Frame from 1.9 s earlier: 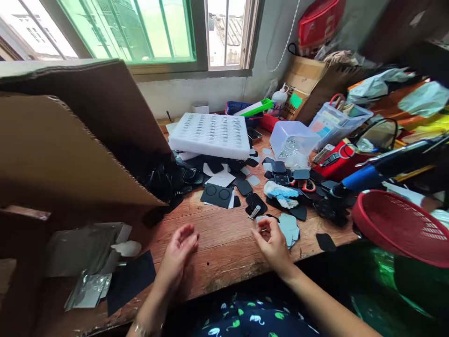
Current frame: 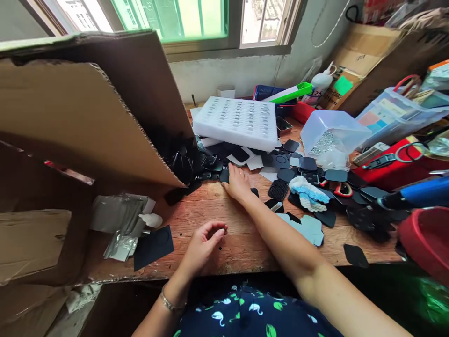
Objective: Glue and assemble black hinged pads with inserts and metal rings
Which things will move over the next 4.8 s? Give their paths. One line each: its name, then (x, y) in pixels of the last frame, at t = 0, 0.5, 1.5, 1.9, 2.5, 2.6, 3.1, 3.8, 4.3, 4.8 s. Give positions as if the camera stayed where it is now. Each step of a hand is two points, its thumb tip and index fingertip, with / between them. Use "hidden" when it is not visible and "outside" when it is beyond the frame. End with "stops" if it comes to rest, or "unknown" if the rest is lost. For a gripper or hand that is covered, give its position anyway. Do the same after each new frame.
black hinged pad with ribbed flap: (224, 175) (224, 213) (223, 222) (222, 219) (212, 216) (211, 215) (221, 217) (220, 220) (224, 222) (226, 222)
dark square insert: hidden (229, 227) (232, 233) (228, 223) (225, 215) (225, 214) (235, 217) (234, 221) (238, 226) (240, 226)
left hand: (227, 230)/(226, 227) (223, 213)/(227, 214) (225, 224)/(227, 224) (225, 222)/(227, 224) (214, 220)/(220, 218) (212, 218)/(218, 217) (227, 221)/(226, 225) (222, 222)/(226, 223) (227, 226)/(230, 225) (230, 226)/(233, 227)
right hand: (225, 185)/(226, 172) (236, 222)/(230, 227) (240, 228)/(234, 224) (233, 245)/(224, 231) (256, 226)/(250, 239) (261, 223)/(260, 243) (236, 233)/(232, 227) (256, 226)/(255, 229) (247, 219)/(239, 219) (249, 217)/(239, 219)

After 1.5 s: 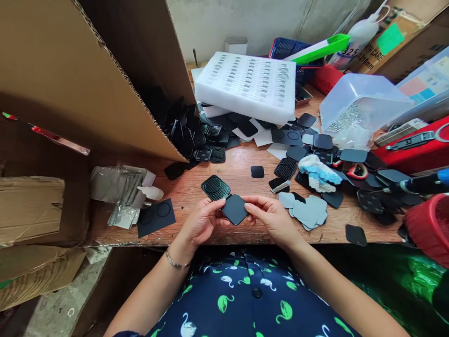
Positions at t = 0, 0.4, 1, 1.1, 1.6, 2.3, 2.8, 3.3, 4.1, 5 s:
black hinged pad with ribbed flap: (225, 198) (224, 196) (215, 192) (213, 190) (224, 193) (223, 196) (227, 198) (229, 199) (222, 195) (219, 193)
dark square insert: (235, 210) (231, 199) (228, 191) (228, 190) (239, 193) (237, 198) (242, 203) (244, 203) (236, 196) (233, 194)
left hand: (228, 200)/(230, 201) (227, 198)/(230, 200) (216, 196)/(223, 194) (214, 194)/(221, 193) (230, 198)/(229, 201) (224, 199)/(229, 199) (230, 202)/(234, 201) (233, 203)/(236, 203) (229, 197)/(228, 197) (228, 198)/(226, 199)
right hand: (243, 205)/(237, 201) (235, 221)/(226, 207) (262, 204)/(254, 217) (267, 201)/(264, 221) (239, 210)/(236, 204) (261, 203)/(260, 206) (252, 197)/(242, 196) (254, 195)/(243, 196) (250, 204)/(248, 209) (328, 281)/(322, 277)

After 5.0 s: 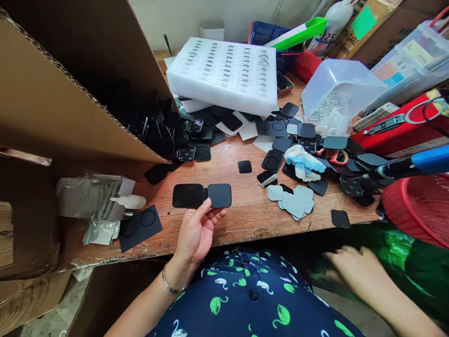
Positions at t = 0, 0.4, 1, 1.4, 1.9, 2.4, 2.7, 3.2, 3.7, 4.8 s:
black hinged pad with ribbed flap: (204, 196) (220, 204) (216, 209) (216, 210) (216, 205) (218, 211) (217, 207) (223, 212) (224, 213) (216, 209)
dark square insert: (220, 195) (236, 209) (233, 214) (231, 218) (232, 208) (233, 219) (231, 214) (235, 225) (252, 211) (232, 218)
left hand: (214, 200)/(212, 201) (229, 211)/(227, 211) (227, 214)/(225, 213) (230, 216)/(228, 214) (230, 211)/(227, 208) (224, 208)/(226, 211) (225, 205)/(225, 207) (225, 206)/(231, 210) (225, 209)/(229, 212) (221, 205)/(223, 206)
right hand: (318, 268)/(312, 264) (264, 218)/(256, 204) (247, 205)/(239, 210) (243, 211)/(243, 214) (242, 206)/(241, 208) (244, 218)/(242, 225) (246, 215)/(238, 221) (248, 217)/(254, 221) (259, 206)/(263, 212) (241, 211)/(246, 215)

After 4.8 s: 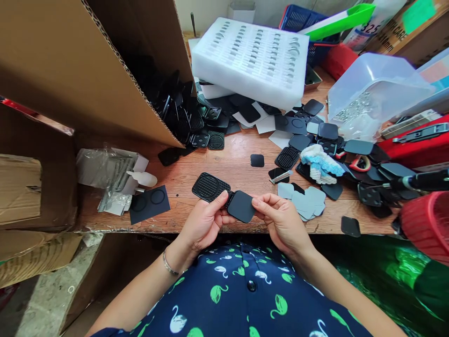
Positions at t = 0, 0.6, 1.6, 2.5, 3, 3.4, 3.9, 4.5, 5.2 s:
black hinged pad with ribbed flap: (226, 196) (226, 196) (226, 202) (218, 191) (220, 194) (217, 190) (216, 199) (190, 185) (191, 183)
dark square insert: (241, 206) (241, 207) (240, 212) (225, 204) (226, 208) (224, 204) (220, 214) (190, 196) (191, 196)
black hinged pad with ribbed flap: (208, 140) (208, 140) (208, 140) (208, 140) (208, 140) (208, 140) (208, 140) (207, 139) (241, 201)
left hand: (233, 192)/(233, 194) (233, 193)/(235, 196) (242, 212)/(236, 204) (226, 206)/(224, 213) (231, 209)/(229, 215) (225, 204)/(225, 213) (221, 216)/(217, 224) (190, 194)/(183, 198) (229, 189)/(224, 186)
right hand: (252, 200)/(256, 206) (252, 201)/(255, 206) (246, 209)/(261, 199) (243, 190)/(239, 210) (235, 207)/(244, 221) (253, 196)/(248, 193) (220, 193)/(226, 210) (214, 142)/(224, 139) (254, 211)/(256, 214)

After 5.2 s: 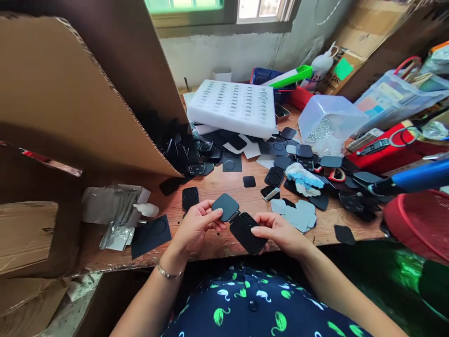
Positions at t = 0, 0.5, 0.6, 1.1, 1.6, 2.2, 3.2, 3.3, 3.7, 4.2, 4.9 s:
black hinged pad with ribbed flap: (236, 220) (231, 227) (230, 236) (225, 224) (217, 226) (221, 226) (238, 226) (239, 230) (228, 220) (210, 210) (210, 213)
left hand: (226, 210)/(221, 208) (220, 223)/(215, 229) (221, 237)/(219, 245) (224, 232)/(225, 243) (219, 228)/(219, 237) (223, 233)/(223, 239) (238, 233)/(235, 240) (240, 237)/(236, 244) (218, 222)/(219, 223) (198, 203)/(199, 190) (203, 208)/(204, 191)
right hand: (250, 228)/(253, 232) (248, 239)/(249, 228) (247, 241)/(247, 233) (228, 218)/(229, 208) (218, 215)/(224, 209) (223, 213)/(225, 217) (234, 212)/(239, 195) (236, 207)/(238, 200) (227, 216)/(229, 220) (210, 208)/(211, 199) (208, 235)/(201, 196)

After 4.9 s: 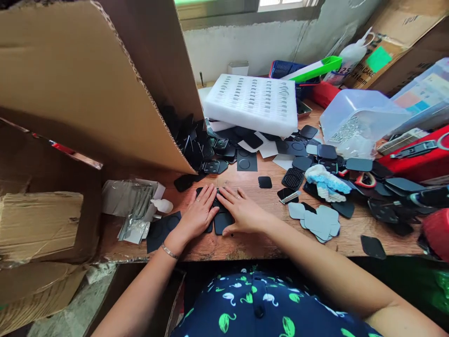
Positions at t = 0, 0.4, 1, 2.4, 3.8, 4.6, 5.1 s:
black hinged pad with ribbed flap: (224, 213) (224, 213) (221, 211) (250, 244) hidden hidden hidden
black hinged pad with bare plate: (215, 167) (215, 167) (215, 167) (215, 167) (215, 167) (234, 203) (248, 240)
left hand: (216, 207)/(218, 189) (219, 209)/(219, 190) (217, 225)/(216, 201) (247, 263)/(240, 273) (227, 225)/(225, 216) (232, 221)/(234, 216) (256, 249)/(257, 249)
right hand: (221, 234)/(215, 194) (218, 202)/(216, 184) (218, 198)/(217, 186) (243, 219)/(239, 222) (347, 172)/(347, 167) (237, 213)/(240, 212) (245, 192)/(249, 198)

